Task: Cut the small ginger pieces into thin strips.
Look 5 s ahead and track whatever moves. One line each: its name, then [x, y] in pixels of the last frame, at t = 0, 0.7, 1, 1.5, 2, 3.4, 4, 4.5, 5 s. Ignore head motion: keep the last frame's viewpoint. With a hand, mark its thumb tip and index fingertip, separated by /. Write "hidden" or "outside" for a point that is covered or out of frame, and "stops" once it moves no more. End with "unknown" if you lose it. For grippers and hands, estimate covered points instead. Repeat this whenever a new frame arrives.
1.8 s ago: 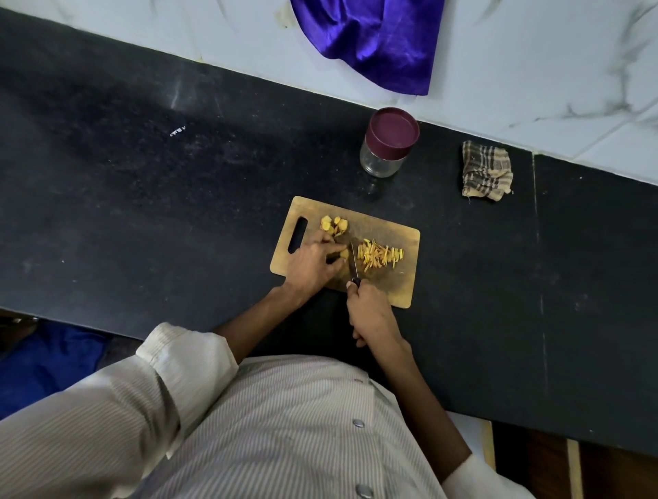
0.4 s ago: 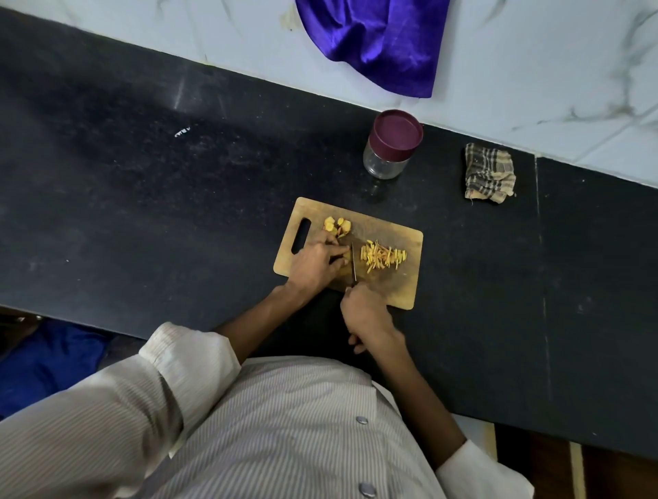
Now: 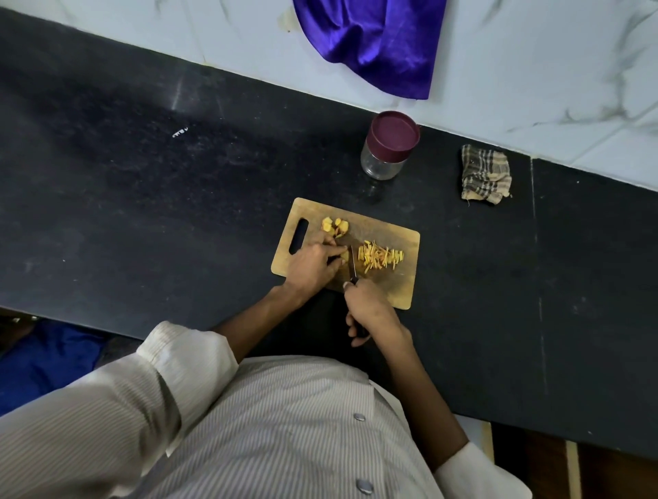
small knife with black handle: [354, 272] [349, 279] [352, 279] [356, 280] [366, 276] [356, 274] [351, 277] [351, 276] [357, 271]

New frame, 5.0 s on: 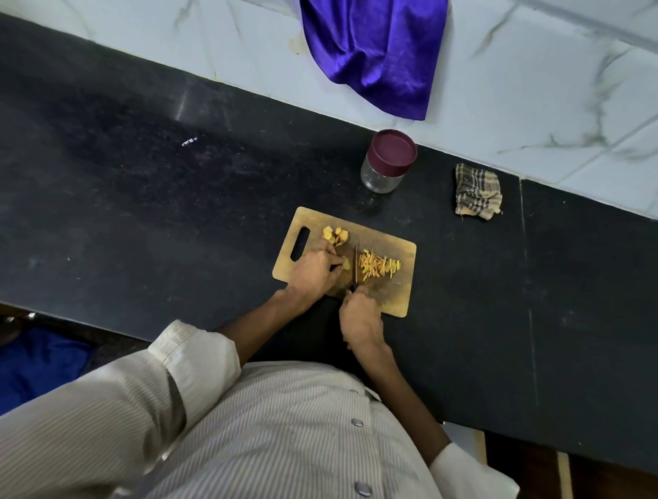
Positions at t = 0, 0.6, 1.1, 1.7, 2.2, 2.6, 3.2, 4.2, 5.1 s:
small knife with black handle: [356, 278] [369, 280] [354, 280] [351, 280] [351, 279] [359, 280] [358, 279] [351, 285] [363, 280]

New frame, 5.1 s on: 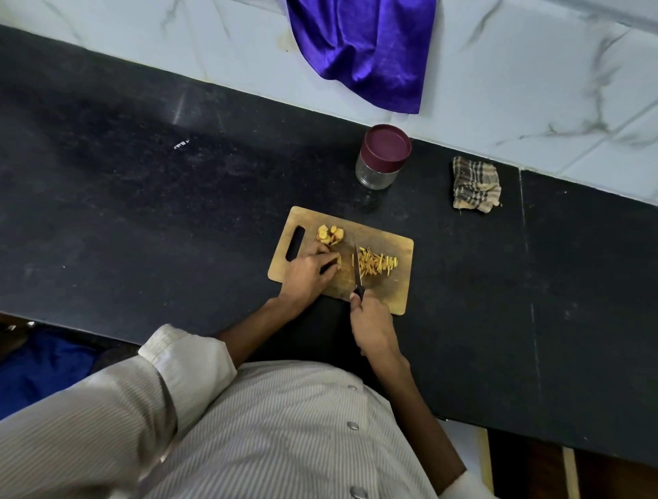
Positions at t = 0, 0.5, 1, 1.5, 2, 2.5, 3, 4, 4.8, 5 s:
small knife with black handle: [359, 279] [346, 281] [346, 286] [352, 280] [355, 291] [351, 283] [343, 281] [343, 280] [337, 286] [355, 286]
left hand: [336, 265]/[336, 253] [333, 264]/[336, 253] [335, 265]/[336, 256] [335, 264]/[336, 257] [336, 266]/[336, 258] [335, 265]/[335, 255] [332, 267]/[336, 258] [333, 282]/[338, 252] [314, 267]/[323, 255] [314, 267]/[322, 257]
right hand: [353, 291]/[355, 299] [344, 295]/[347, 301] [345, 300]/[350, 305] [347, 294]/[351, 300] [350, 304]/[353, 312] [344, 293]/[347, 304] [340, 294]/[343, 304] [340, 296]/[345, 303] [333, 299]/[338, 306] [348, 298]/[349, 306]

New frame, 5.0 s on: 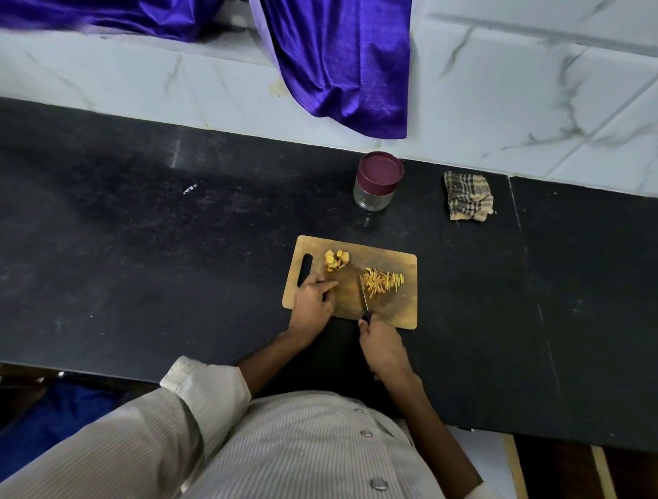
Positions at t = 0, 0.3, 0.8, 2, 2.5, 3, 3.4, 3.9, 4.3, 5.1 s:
small knife with black handle: [366, 306] [368, 290] [372, 287] [373, 291] [371, 293] [370, 298] [374, 301] [367, 302] [360, 298] [359, 292]
small yellow ginger slice: [344, 257] [344, 257] [344, 257] [347, 257] [342, 251] [346, 286] [346, 287] [345, 281] stops
left hand: [326, 291]/[332, 281] [327, 289]/[334, 279] [328, 281]/[336, 272] [348, 257]/[349, 251] [337, 246]/[340, 247] [343, 279]/[348, 276] [351, 290]/[341, 278] [345, 288]/[341, 274] stops
right hand: [361, 318]/[363, 325] [365, 298]/[367, 311] [368, 296]/[374, 297] [371, 300]/[378, 302] [370, 302]/[376, 307] [374, 307]/[369, 321] [367, 308]/[366, 315] [364, 315]/[363, 321] [358, 308]/[360, 315] [358, 303]/[362, 308]

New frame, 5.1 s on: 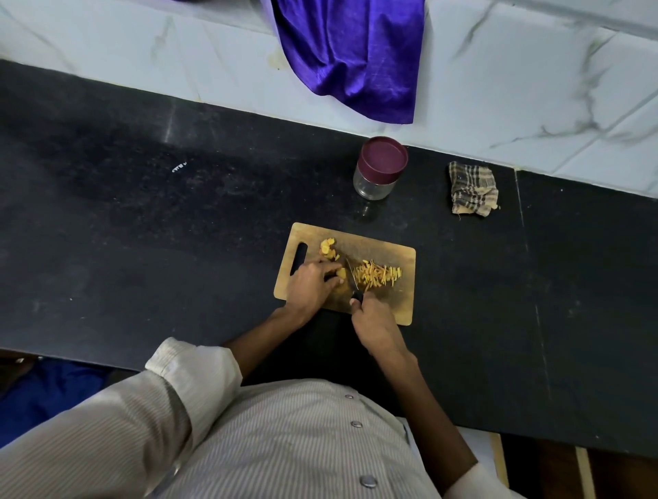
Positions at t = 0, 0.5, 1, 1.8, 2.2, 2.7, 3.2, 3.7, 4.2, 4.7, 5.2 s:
right hand: [353, 297]/[356, 302] [350, 302]/[347, 315] [345, 304]/[349, 308] [353, 298]/[354, 306] [342, 303]/[344, 312] [341, 303]/[342, 314] [345, 315]/[350, 320] [341, 306]/[344, 318] stops

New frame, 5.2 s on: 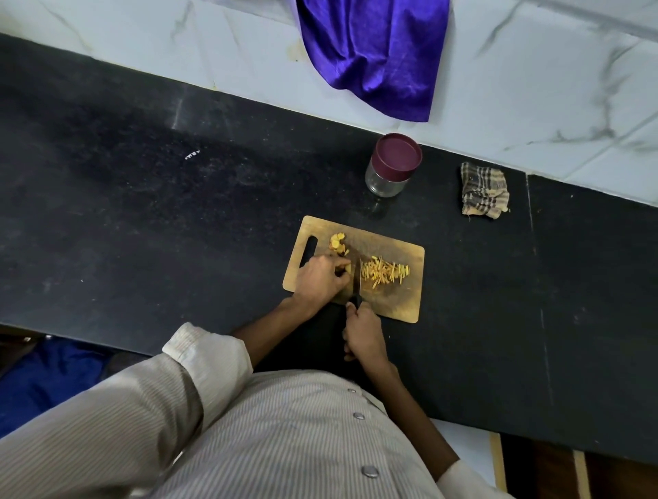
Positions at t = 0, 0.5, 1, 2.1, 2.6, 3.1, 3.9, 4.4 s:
right hand: [348, 303]/[347, 314] [363, 301]/[360, 312] [353, 305]/[352, 314] [343, 313]/[349, 320] [346, 301]/[348, 309] [358, 296]/[358, 307] [355, 299]/[355, 305] [351, 301]/[352, 306]

